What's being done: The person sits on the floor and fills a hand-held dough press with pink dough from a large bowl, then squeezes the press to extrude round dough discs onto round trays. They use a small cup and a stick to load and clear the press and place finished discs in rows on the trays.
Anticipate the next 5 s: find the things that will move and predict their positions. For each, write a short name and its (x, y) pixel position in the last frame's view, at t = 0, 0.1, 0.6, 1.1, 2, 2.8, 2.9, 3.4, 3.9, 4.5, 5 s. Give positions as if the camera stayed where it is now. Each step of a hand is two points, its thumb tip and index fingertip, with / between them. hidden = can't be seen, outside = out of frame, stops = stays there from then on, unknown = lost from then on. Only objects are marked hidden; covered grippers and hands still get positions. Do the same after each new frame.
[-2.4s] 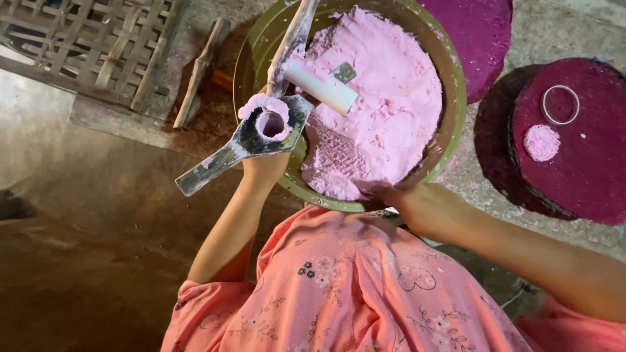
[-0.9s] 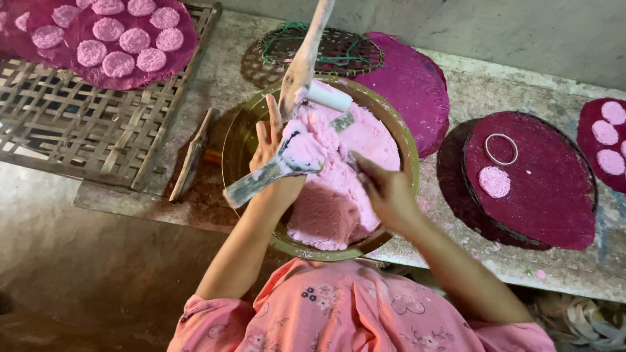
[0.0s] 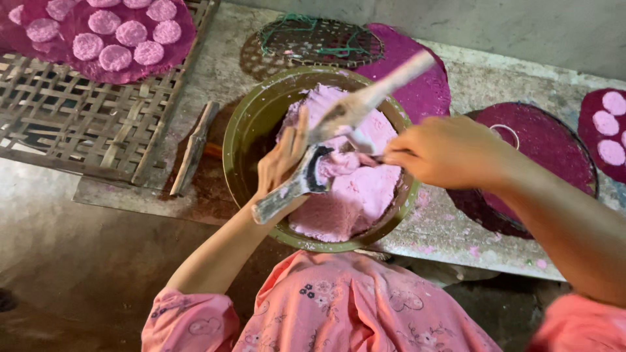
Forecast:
wooden dough press: (321, 154) (325, 156) (312, 167) (311, 170) (289, 134) (461, 173) (498, 183) (582, 201) (618, 177) outside (563, 196)
metal spatula: (370, 156) (356, 161) (346, 177) (342, 177) (338, 153) (328, 185) (326, 189) (320, 208) stops
white ring mold: (504, 137) (504, 137) (504, 137) (504, 137) (504, 137) (504, 137) (504, 137) (504, 137) (504, 137) (487, 165) (495, 170)
round woven tray with maroon cloth: (533, 166) (533, 166) (533, 166) (533, 166) (533, 166) (533, 166) (533, 166) (533, 166) (504, 168) (559, 145) (559, 145)
left hand: (325, 160)/(299, 110) (323, 158)/(308, 121) (297, 159)/(312, 145) (320, 180)/(326, 152) (306, 153)/(292, 129) (426, 208)/(428, 178) (458, 211)/(458, 188) (565, 231)/(567, 208) (464, 128)/(454, 114) (477, 188)/(487, 177) (522, 119)/(553, 111)
right hand: (393, 167)/(391, 162) (377, 171)/(382, 170) (382, 192)/(375, 181) (372, 191)/(366, 180) (350, 169)/(343, 147) (559, 134)/(529, 79) (589, 177)/(569, 115) outside (623, 242)/(580, 202) outside/(595, 197) (602, 220)/(536, 237)

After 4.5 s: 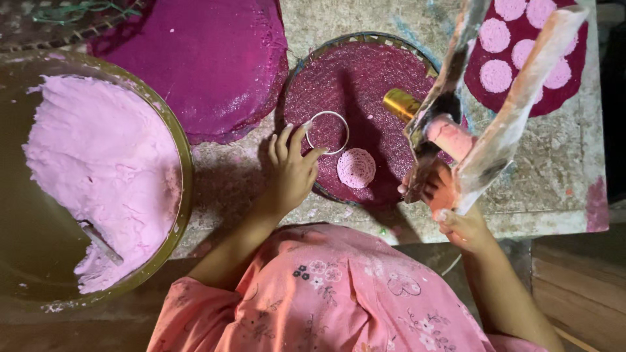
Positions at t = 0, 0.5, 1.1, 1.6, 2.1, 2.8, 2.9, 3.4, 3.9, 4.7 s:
wooden dough press: (458, 139) (369, 178) (359, 114) (359, 113) (337, 113) (341, 97) (338, 100) (440, 105) (459, 113) (337, 65)
white ring mold: (327, 133) (329, 140) (329, 140) (329, 140) (329, 140) (329, 140) (329, 140) (332, 135) (330, 100) (326, 92)
left hand: (317, 163)/(325, 148) (273, 106)/(319, 85) (254, 59)/(274, 50) (275, 51)/(287, 48) (251, 43)/(265, 45) (257, 26)/(275, 29) (256, 27)/(290, 24) (331, 164)/(330, 102) (334, 131)/(325, 67) outside/(261, 13)
right hand: (436, 215)/(425, 160) (426, 189)/(386, 204) (404, 128)/(397, 148) (392, 129)/(406, 168) (371, 131)/(380, 167) (374, 122)/(380, 141) (375, 129)/(369, 139) (459, 160)/(424, 133) (480, 165)/(440, 138) (375, 75)/(391, 114)

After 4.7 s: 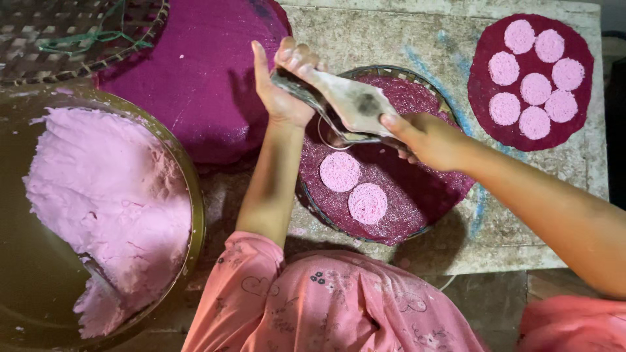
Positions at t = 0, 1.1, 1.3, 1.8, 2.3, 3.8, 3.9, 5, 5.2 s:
wooden dough press: (352, 108) (356, 98) (351, 95) (366, 88) (416, 76) outside outside outside outside
metal spatula: (102, 279) (102, 279) (102, 279) (102, 279) (102, 279) hidden hidden (99, 234) (115, 237)
white ring mold: (337, 131) (337, 131) (337, 131) (337, 131) (338, 126) (381, 90) stops
left hand: (247, 36)/(280, 57) (267, 36)/(288, 55) (259, 22)/(286, 42) (302, 44)/(335, 66) (326, 126)/(321, 99) outside/(227, 324) (181, 335)/(191, 314) outside outside
right hand: (390, 118)/(401, 152) (384, 112)/(397, 125) (380, 106)/(391, 121) (397, 104)/(402, 123) (444, 107)/(420, 126) outside outside (111, 226)/(118, 214) (135, 243)/(145, 236)

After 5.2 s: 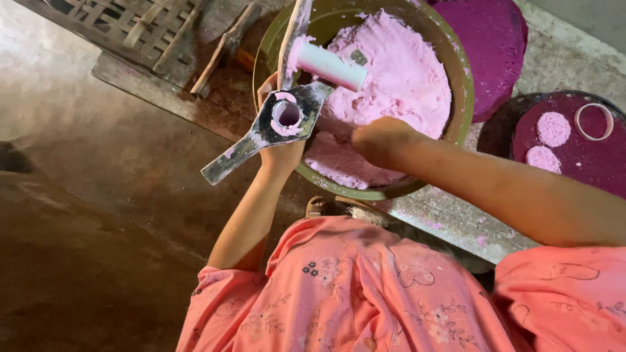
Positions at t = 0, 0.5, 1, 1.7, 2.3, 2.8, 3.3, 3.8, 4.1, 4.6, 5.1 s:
wooden dough press: (288, 103) (304, 91) (343, 116) (361, 117) (327, 84) (341, 61) (349, 86) (342, 107) (318, 99) (314, 86) (320, 66)
metal spatula: (342, 135) (407, 151) (403, 137) (398, 134) (447, 114) (402, 118) (425, 122) (428, 124) (431, 125) (429, 115) (382, 106)
left hand: (312, 105)/(285, 79) (317, 109)/(301, 68) (347, 124)/(347, 101) (374, 148)/(379, 108) (344, 93)/(336, 67) (356, 79)/(351, 50) (358, 99)/(337, 32) (351, 123)/(354, 102) (340, 115)/(333, 81) (327, 102)/(322, 71) (331, 92)/(323, 63)
right hand: (365, 145)/(367, 144) (438, 158)/(420, 151) (430, 154)/(417, 140) (417, 150)/(409, 132) (467, 139)/(468, 120) (417, 145)/(411, 126) (433, 128)/(423, 125) (388, 130)/(389, 118) (468, 148)/(456, 123) (435, 133)/(426, 114) (391, 131)/(388, 117)

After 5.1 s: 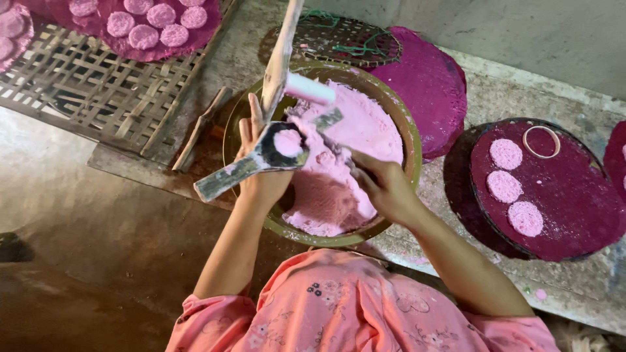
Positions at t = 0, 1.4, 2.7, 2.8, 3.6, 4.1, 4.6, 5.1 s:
wooden dough press: (281, 132) outside outside outside (604, 208) (589, 204) (545, 180) (544, 180)
metal spatula: (342, 156) (337, 217) stops
white ring mold: (541, 142) (541, 142) (541, 142) (577, 199) (506, 194) stops
left hand: (294, 151)/(282, 129) (608, 280)/(606, 254) (543, 195)/(562, 182) (553, 213)/(559, 206) (504, 208)/(502, 186) (542, 148)/(569, 129) (473, 128)/(485, 125) (473, 127)/(486, 126)
right hand: (355, 177)/(350, 164) outside outside outside outside/(574, 224) outside/(589, 248) (603, 198)/(561, 217) (586, 197)/(573, 232)

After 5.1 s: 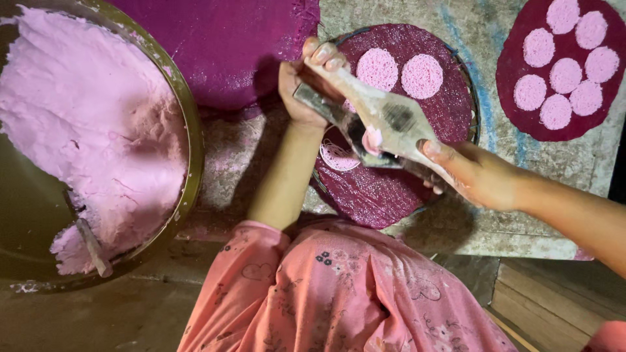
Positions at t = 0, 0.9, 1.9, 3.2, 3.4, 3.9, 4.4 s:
wooden dough press: (383, 125) (370, 116) (516, 141) (402, 100) (406, 106) (396, 90) (404, 85)
white ring mold: (340, 150) (340, 150) (355, 141) (382, 124) stops
left hand: (290, 58)/(306, 53) (276, 31)/(296, 32) (361, 162)/(339, 107) (299, 2)/(333, 32) (314, 19)/(339, 47) outside/(333, 21) outside/(345, 22)
right hand: (426, 145)/(423, 177) (412, 137)/(406, 167) (543, 207)/(502, 145) (438, 122)/(433, 150) (438, 126)/(435, 152) (420, 118)/(418, 114) (433, 111)/(434, 114)

